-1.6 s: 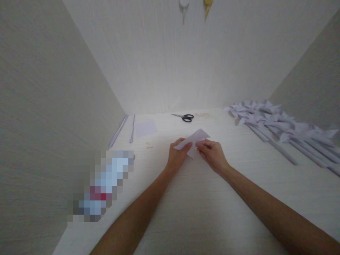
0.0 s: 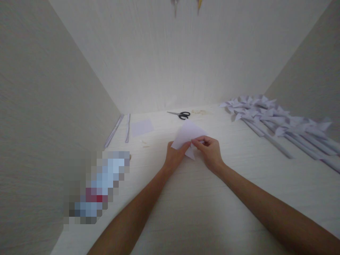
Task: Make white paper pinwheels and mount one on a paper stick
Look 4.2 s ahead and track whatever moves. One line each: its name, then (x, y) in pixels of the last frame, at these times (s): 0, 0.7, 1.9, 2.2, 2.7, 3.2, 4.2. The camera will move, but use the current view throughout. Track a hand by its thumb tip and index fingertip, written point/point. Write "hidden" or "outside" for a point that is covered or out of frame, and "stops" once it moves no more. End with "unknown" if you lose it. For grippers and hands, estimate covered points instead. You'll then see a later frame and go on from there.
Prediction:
white paper pinwheel head: (190, 139) (190, 139) (200, 166) (201, 167) (185, 141) (187, 142) (188, 143)
left hand: (190, 142)/(189, 144) (191, 142)/(189, 143) (198, 165)/(195, 166) (198, 166)/(195, 166) (185, 141)/(184, 139) (187, 143)/(186, 141) (188, 144)/(187, 144)
right hand: (192, 140)/(193, 142) (193, 140)/(195, 141) (203, 163)/(203, 164) (203, 163)/(204, 164) (204, 140)/(203, 135) (198, 149)/(197, 145) (193, 146)/(194, 148)

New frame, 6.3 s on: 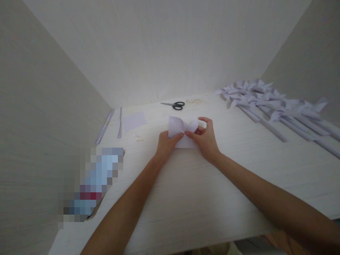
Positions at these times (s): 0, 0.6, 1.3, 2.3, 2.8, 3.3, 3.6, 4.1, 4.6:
white paper pinwheel head: (183, 132) (183, 133) (187, 136) (192, 149) (184, 134) stops
left hand: (183, 133)/(182, 134) (183, 133)/(182, 134) (183, 137)/(184, 133) (190, 148)/(190, 151) (182, 133)/(183, 134) (184, 134)/(185, 136) stops
right hand: (187, 132)/(199, 120) (186, 132)/(195, 119) (190, 133)/(195, 118) (194, 148)/(186, 125) (196, 138)/(194, 133) (191, 133)/(192, 135) (190, 132)/(191, 135) (188, 133)/(190, 137) (187, 134)/(189, 137)

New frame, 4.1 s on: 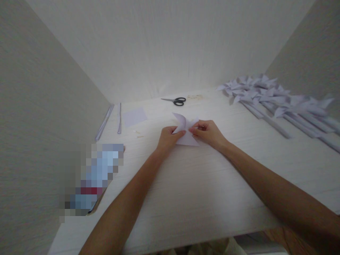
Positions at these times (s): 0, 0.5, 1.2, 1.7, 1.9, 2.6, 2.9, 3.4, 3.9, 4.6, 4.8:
white paper pinwheel head: (186, 130) (186, 131) (186, 129) (193, 134) (194, 141) (193, 144) (192, 136) (185, 129) stops
left hand: (186, 132)/(187, 133) (186, 132)/(186, 134) (186, 131)/(186, 131) (186, 133)/(190, 132) (187, 130)/(190, 138) (191, 144)/(190, 146) (189, 137)/(190, 136) (184, 129)/(184, 128) (187, 129)/(186, 129) (186, 132)/(187, 131) (187, 131)/(187, 132)
right hand: (189, 129)/(191, 133) (188, 130)/(191, 134) (189, 129)/(200, 116) (195, 133)/(198, 114) (196, 141)/(192, 119) (194, 143)/(189, 119) (195, 130)/(194, 114) (195, 135)/(194, 132) (191, 129)/(192, 131) (188, 130)/(192, 133) (188, 130)/(193, 134)

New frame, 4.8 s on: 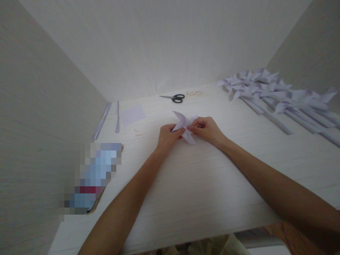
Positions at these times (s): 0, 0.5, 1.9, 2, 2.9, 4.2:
left hand: (186, 129)/(186, 129) (185, 129)/(186, 130) (186, 128)/(187, 128) (186, 129)/(187, 128) (188, 135)/(188, 136) (186, 127)/(187, 128)
right hand: (187, 127)/(192, 131) (187, 127)/(191, 131) (189, 127)/(197, 113) (190, 127)/(198, 111) (191, 134)/(193, 115) (188, 126)/(198, 110)

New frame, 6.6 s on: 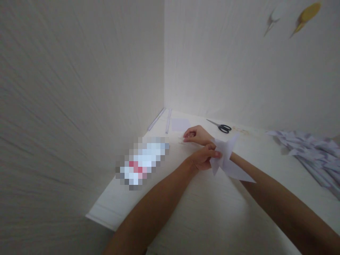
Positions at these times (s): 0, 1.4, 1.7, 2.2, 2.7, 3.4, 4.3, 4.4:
white paper pinwheel head: (225, 156) (223, 143) (229, 151) (233, 162) stops
wooden toothpick: (182, 141) (244, 151) (263, 163) (240, 170) (237, 170) stops
left hand: (223, 155)/(222, 155) (223, 141)/(220, 142) (228, 152)/(225, 158) (231, 164)/(231, 165) (233, 167)/(235, 168) stops
right hand: (185, 136)/(189, 134) (244, 146)/(245, 144) (277, 162)/(273, 157) (249, 173)/(243, 171) (246, 172)/(240, 172) (246, 171)/(242, 175) stops

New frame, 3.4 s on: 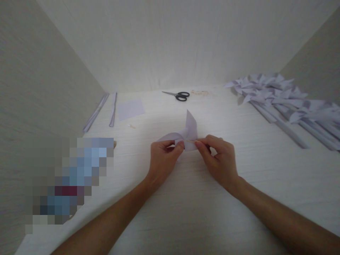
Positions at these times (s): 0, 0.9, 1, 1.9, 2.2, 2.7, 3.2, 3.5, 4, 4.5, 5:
wooden toothpick: (192, 141) (192, 141) (192, 141) (192, 145) (193, 143) (191, 143) (189, 143) (189, 146) (188, 143) (187, 146) (186, 145)
right hand: (197, 142)/(195, 148) (197, 141)/(197, 149) (197, 142)/(196, 149) (198, 147)/(196, 152) (196, 144)/(197, 153) (194, 145)/(199, 155) (192, 145)/(197, 156) (191, 147)/(194, 154) (191, 143)/(195, 149) (189, 147)/(195, 154) (192, 149)/(185, 150)

